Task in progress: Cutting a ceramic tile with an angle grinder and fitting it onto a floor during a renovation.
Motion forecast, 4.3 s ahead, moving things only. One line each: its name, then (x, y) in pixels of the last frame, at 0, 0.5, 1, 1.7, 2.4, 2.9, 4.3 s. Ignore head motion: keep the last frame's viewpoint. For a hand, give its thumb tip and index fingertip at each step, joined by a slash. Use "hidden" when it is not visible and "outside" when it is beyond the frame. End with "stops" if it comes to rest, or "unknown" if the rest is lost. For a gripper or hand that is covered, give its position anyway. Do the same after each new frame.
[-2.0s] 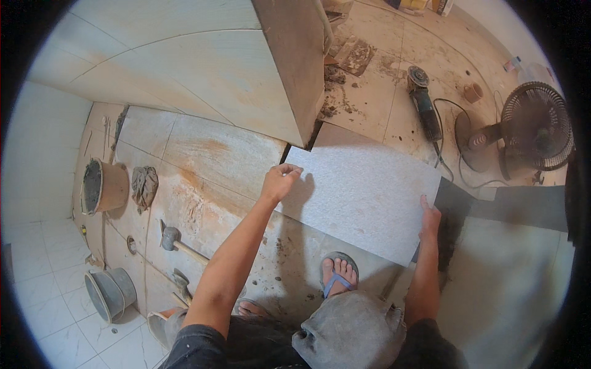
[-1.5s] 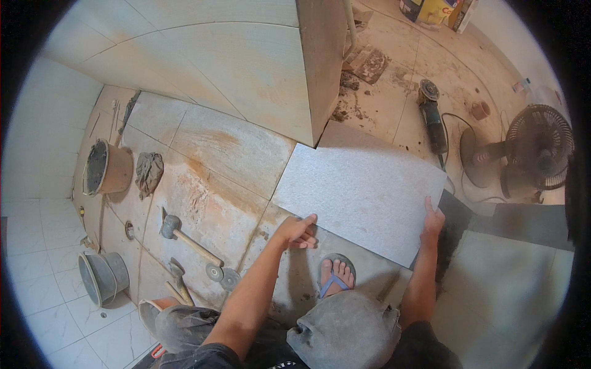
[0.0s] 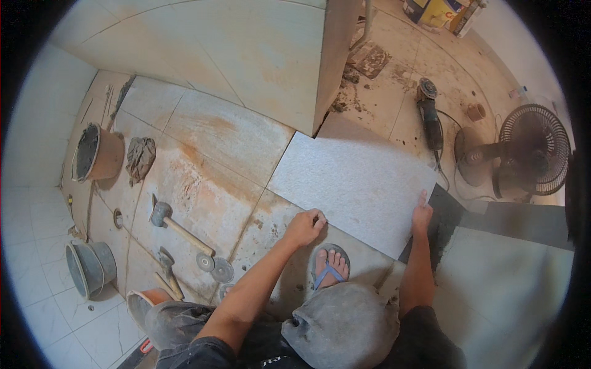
left hand: (323, 220)/(320, 220) (317, 219)/(315, 219) (312, 217)/(311, 221) (306, 218)/(306, 222) (302, 213)/(303, 217) (313, 195)/(307, 203) (398, 231)/(402, 222)
right hand: (423, 190)/(416, 209) (417, 191)/(416, 203) (409, 195)/(414, 201) (408, 195)/(416, 200) (392, 225)/(399, 228) (393, 232)/(387, 234) (436, 192)/(428, 196)

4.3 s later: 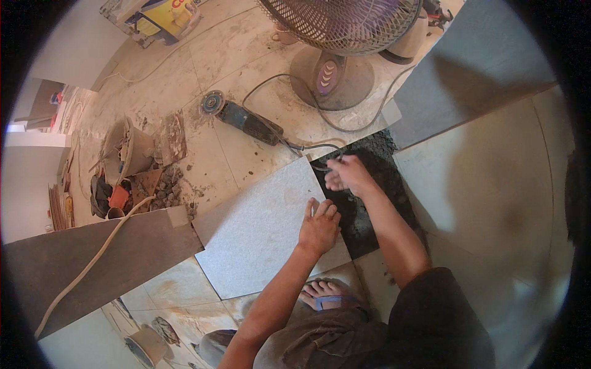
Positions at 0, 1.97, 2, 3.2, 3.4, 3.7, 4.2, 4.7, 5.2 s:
small black marker: hidden hidden hidden hidden hidden (397, 275) (398, 271) (391, 255) (346, 243)
black power cord: (328, 152) (272, 81) stops
left hand: (337, 229)/(334, 215) (257, 214)/(236, 205) (257, 214)/(237, 205) (258, 206)/(236, 194) (258, 204)/(234, 191) (251, 210)/(230, 194) (251, 245)/(234, 227) (238, 269)/(225, 253) (228, 282)/(211, 269)
right hand: (334, 157)/(333, 166) (304, 130)/(296, 119) (304, 130)/(296, 119) (305, 123)/(295, 112) (308, 133)/(302, 119) (377, 220)/(379, 209) (400, 270)/(403, 257) (392, 251)/(395, 245) (340, 238)/(355, 236)

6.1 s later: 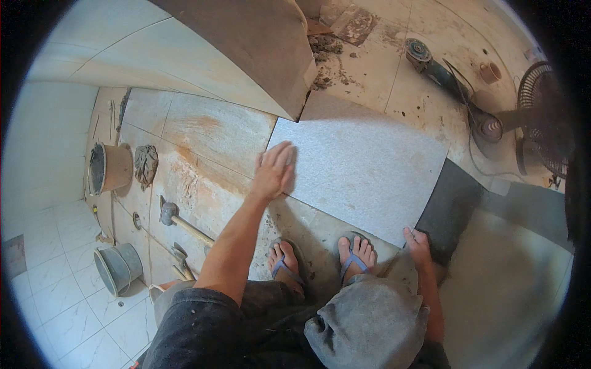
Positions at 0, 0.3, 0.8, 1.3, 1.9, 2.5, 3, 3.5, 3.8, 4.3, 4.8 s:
light grey notched ceramic tile: (358, 168) (353, 167) (352, 166) (355, 164) (347, 164) (346, 169) (341, 182) stops
small black marker: hidden hidden hidden hidden (402, 245) (402, 243) (388, 120) (312, 90) (309, 90) (308, 89) (327, 85)
left hand: (287, 166)/(284, 144) (331, 132)/(315, 113) (336, 122)/(313, 107) (327, 137)/(310, 119) (362, 133)/(351, 113) (369, 128)/(366, 114) (366, 136)/(363, 118) (364, 143)/(359, 120) (363, 148)/(361, 122) (365, 149)/(361, 124) (364, 147)/(362, 132)
right hand: (404, 229)/(404, 236) (402, 229)/(404, 239) (406, 224)/(406, 241) (408, 222)/(407, 238) (399, 225)/(402, 243) (399, 228)/(404, 245) (386, 138)/(383, 128) (324, 108)/(320, 99) (323, 108)/(318, 100) (320, 106)/(317, 99) (316, 104)/(317, 102)

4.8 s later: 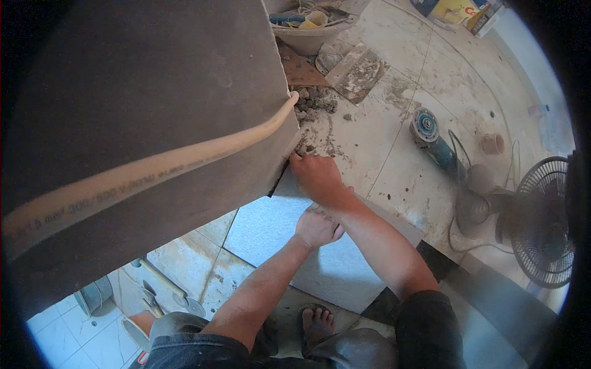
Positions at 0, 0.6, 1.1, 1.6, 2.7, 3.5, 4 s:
light grey notched ceramic tile: (317, 236) (317, 236) (317, 236) (317, 236) (317, 236) (325, 223) (354, 224)
small black marker: (317, 159) (346, 162) (432, 248) (419, 239) (417, 273) (404, 271) hidden
left hand: (345, 222)/(346, 204) (346, 221)/(352, 207) (344, 219)/(351, 194) (343, 217)/(351, 192) (345, 219)/(353, 194) (268, 203)/(250, 187) (280, 241)/(256, 239)
right hand: (301, 170)/(303, 166) (351, 171)/(355, 173) (435, 251)/(436, 252) (424, 248)/(424, 244) (413, 270)/(414, 271) (394, 261)/(390, 261) (411, 277)/(419, 258)

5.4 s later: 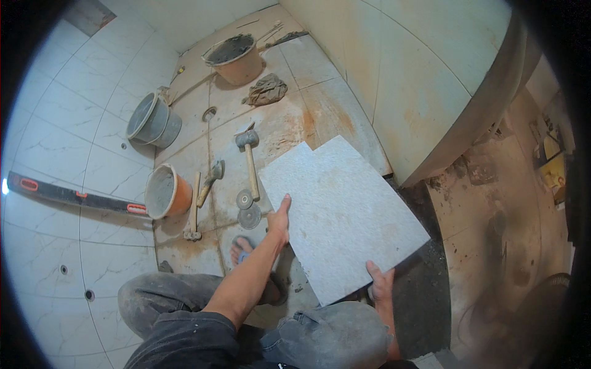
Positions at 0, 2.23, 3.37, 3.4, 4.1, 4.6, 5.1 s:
light grey notched ceramic tile: (340, 217) (313, 210) stops
black and orange spirit level: (81, 197) (81, 197) (93, 193) (95, 196) (130, 168) (279, 150) (325, 184)
small black marker: hidden hidden hidden hidden (404, 276) (404, 296) hidden
left hand: (290, 197)/(290, 204) (71, 208)/(77, 219) (88, 195)/(86, 201) (91, 200)/(85, 206) (63, 120)/(68, 113) (246, 82)/(248, 101) (333, 155)/(327, 169)
right hand: (369, 265)/(383, 247) (394, 251)/(387, 270) (404, 278)/(401, 289) (406, 276)/(402, 288) (396, 266)/(400, 263) (381, 292)/(400, 272) (378, 314)/(384, 315)

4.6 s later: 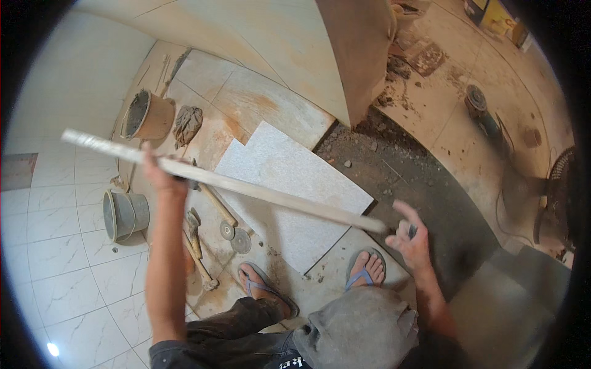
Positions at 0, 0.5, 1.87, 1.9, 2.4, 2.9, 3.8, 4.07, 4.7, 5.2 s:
black and orange spirit level: (208, 178) (279, 170) (297, 169) (296, 167) (300, 167) (299, 166) (295, 164) (291, 157) (294, 159) (308, 169)
small black marker: (412, 232) hidden (421, 255) (420, 254) (424, 256) (425, 257) (359, 165) (291, 132) hidden hidden
left hand: (146, 144)/(161, 155) (267, 142)/(272, 156) (287, 146)/(277, 158) (286, 144)/(277, 157) (287, 141)/(278, 156) (286, 139)/(277, 160) (312, 186)/(273, 149) (316, 187)/(277, 150) (315, 188)/(278, 151) (309, 181)/(275, 146)
right hand: (385, 243)/(395, 210) (403, 257)/(411, 254) (406, 259)/(412, 259) (406, 259)/(413, 260) (411, 259)/(412, 263) (411, 259)/(413, 264) (359, 172)/(361, 171) (294, 135)/(297, 134) (272, 130)/(272, 129) (347, 184)/(351, 183)

